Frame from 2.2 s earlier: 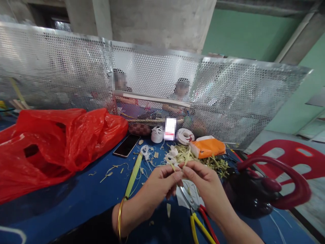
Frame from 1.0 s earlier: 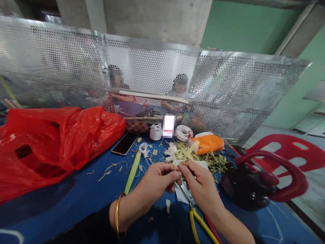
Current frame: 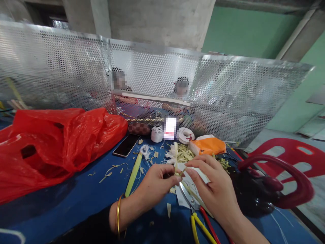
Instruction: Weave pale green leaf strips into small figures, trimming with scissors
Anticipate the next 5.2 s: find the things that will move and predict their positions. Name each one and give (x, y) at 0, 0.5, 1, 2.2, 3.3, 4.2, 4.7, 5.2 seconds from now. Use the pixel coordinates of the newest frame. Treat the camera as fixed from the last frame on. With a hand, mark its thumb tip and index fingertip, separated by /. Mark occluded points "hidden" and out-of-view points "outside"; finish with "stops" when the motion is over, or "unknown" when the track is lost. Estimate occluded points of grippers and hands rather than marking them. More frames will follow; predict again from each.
pale green woven leaf strip: (181, 174) (184, 184) (183, 184) (175, 173) (171, 165) (175, 167) (180, 174) (181, 178)
left hand: (183, 179)/(186, 183) (185, 194)/(190, 207) (184, 193)/(188, 202) (181, 167)/(182, 174) (179, 166)/(175, 164) (181, 167)/(174, 168) (185, 170)/(180, 183) (189, 180)/(183, 186)
right hand: (188, 169)/(186, 169) (183, 171)/(185, 178) (180, 172)/(180, 178) (202, 161)/(199, 155) (186, 180)/(183, 181) (194, 175)/(189, 177) (184, 170)/(181, 173) (186, 168)/(188, 179)

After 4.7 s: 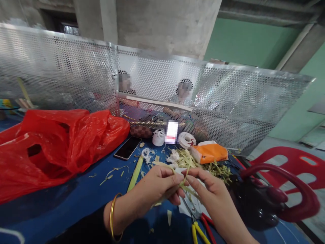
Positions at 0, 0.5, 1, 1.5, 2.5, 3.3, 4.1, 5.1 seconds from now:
pale green woven leaf strip: (183, 180) (184, 184) (184, 187) (186, 192) (182, 177) (182, 182) (177, 179) (180, 177)
left hand: (188, 176)/(183, 189) (192, 186)/(185, 192) (190, 200)/(191, 211) (193, 193)/(190, 201) (184, 174)/(183, 180) (187, 177)/(186, 184) (183, 175)/(179, 172) (181, 166)/(180, 176)
right hand: (187, 176)/(184, 178) (189, 174)/(191, 185) (180, 182)/(178, 187) (192, 174)/(187, 168) (189, 176)/(187, 184) (191, 171)/(189, 171) (175, 189)/(180, 205) (190, 181)/(186, 186)

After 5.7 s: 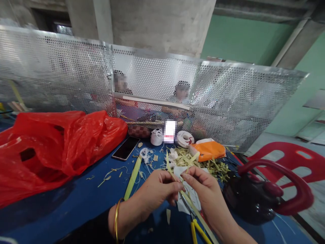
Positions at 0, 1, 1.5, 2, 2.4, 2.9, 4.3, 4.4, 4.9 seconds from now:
pale green woven leaf strip: (181, 182) (175, 176) (174, 171) (174, 172) (178, 171) (183, 178) (183, 178) (184, 179) (179, 174)
left hand: (186, 187)/(184, 191) (182, 175)/(178, 171) (176, 164)/(174, 170) (173, 163)/(172, 169) (180, 170)/(178, 169) (186, 186)/(189, 187) (180, 180)/(181, 166) (182, 185)/(188, 185) (182, 174)/(184, 174)
right hand: (182, 174)/(186, 181) (174, 189)/(174, 200) (186, 179)/(185, 169) (186, 179)/(184, 186) (189, 172)/(184, 170) (185, 173)/(184, 176) (198, 173)/(189, 173) (195, 177)/(186, 173) (184, 174)/(181, 173)

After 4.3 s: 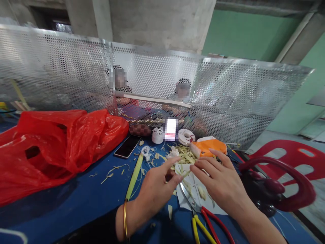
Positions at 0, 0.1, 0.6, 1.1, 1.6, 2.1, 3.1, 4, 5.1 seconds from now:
pale green woven leaf strip: (184, 175) (185, 176) (180, 171) (180, 172) (179, 172) (177, 172) (183, 184) (167, 174) (178, 175)
left hand: (181, 177)/(182, 163) (183, 182)/(189, 181) (183, 171)/(185, 171) (181, 168)/(180, 179) (184, 172)/(184, 167) (181, 170)/(180, 157) (188, 183)/(189, 184) (173, 164)/(175, 168) (182, 166)/(182, 173)
right hand: (199, 170)/(190, 170) (196, 174)/(187, 170) (185, 171)/(182, 170) (188, 172)/(181, 175) (188, 170)/(185, 168) (192, 170)/(189, 168) (186, 167)/(185, 169) (172, 199)/(165, 191) (187, 174)/(186, 179)

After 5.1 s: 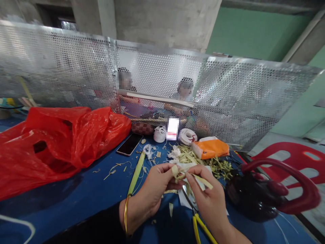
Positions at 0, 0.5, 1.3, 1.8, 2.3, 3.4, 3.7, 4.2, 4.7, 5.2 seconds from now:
pale green woven leaf strip: (180, 174) (183, 170) (176, 168) (183, 172) (184, 176) (187, 172) (183, 173) (183, 173) (184, 174) (183, 177)
left hand: (184, 165)/(184, 172) (183, 175)/(189, 171) (181, 165)/(181, 169) (186, 178)/(188, 184) (191, 184)/(189, 188) (187, 178)/(182, 178) (187, 180)/(184, 177) (186, 180)/(185, 177) (185, 181)/(188, 181) (186, 184)/(189, 184)
right hand: (189, 173)/(188, 178) (189, 169)/(189, 175) (190, 179)/(179, 177) (188, 170)/(191, 180) (186, 171)/(190, 180) (203, 161)/(198, 164) (189, 172)/(190, 182) (189, 174)/(189, 181) (187, 174)/(183, 168) (187, 178)/(187, 181)

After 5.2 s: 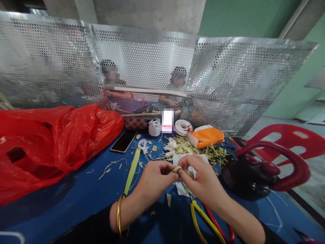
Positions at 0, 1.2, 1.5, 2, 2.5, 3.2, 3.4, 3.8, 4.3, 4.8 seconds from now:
pale green woven leaf strip: (177, 169) (178, 171) (177, 171) (177, 170) (181, 173) (176, 164) (176, 165) (178, 167) (183, 181) (187, 181)
left hand: (180, 176)/(184, 175) (177, 177)/(177, 177) (175, 176)/(177, 178) (175, 174)/(176, 174) (174, 174)/(178, 174) (173, 166)/(172, 167) (173, 169)/(175, 169) (174, 170)/(177, 169) (175, 179)/(179, 181) (186, 184)/(183, 180)
right hand: (182, 169)/(181, 173) (182, 172)/(179, 172) (182, 173)/(180, 172) (182, 168)/(182, 169) (185, 162)/(180, 161) (182, 166)/(186, 173) (181, 166)/(184, 174) (184, 165)/(184, 167) (182, 168)/(184, 175) (184, 157)/(186, 166)

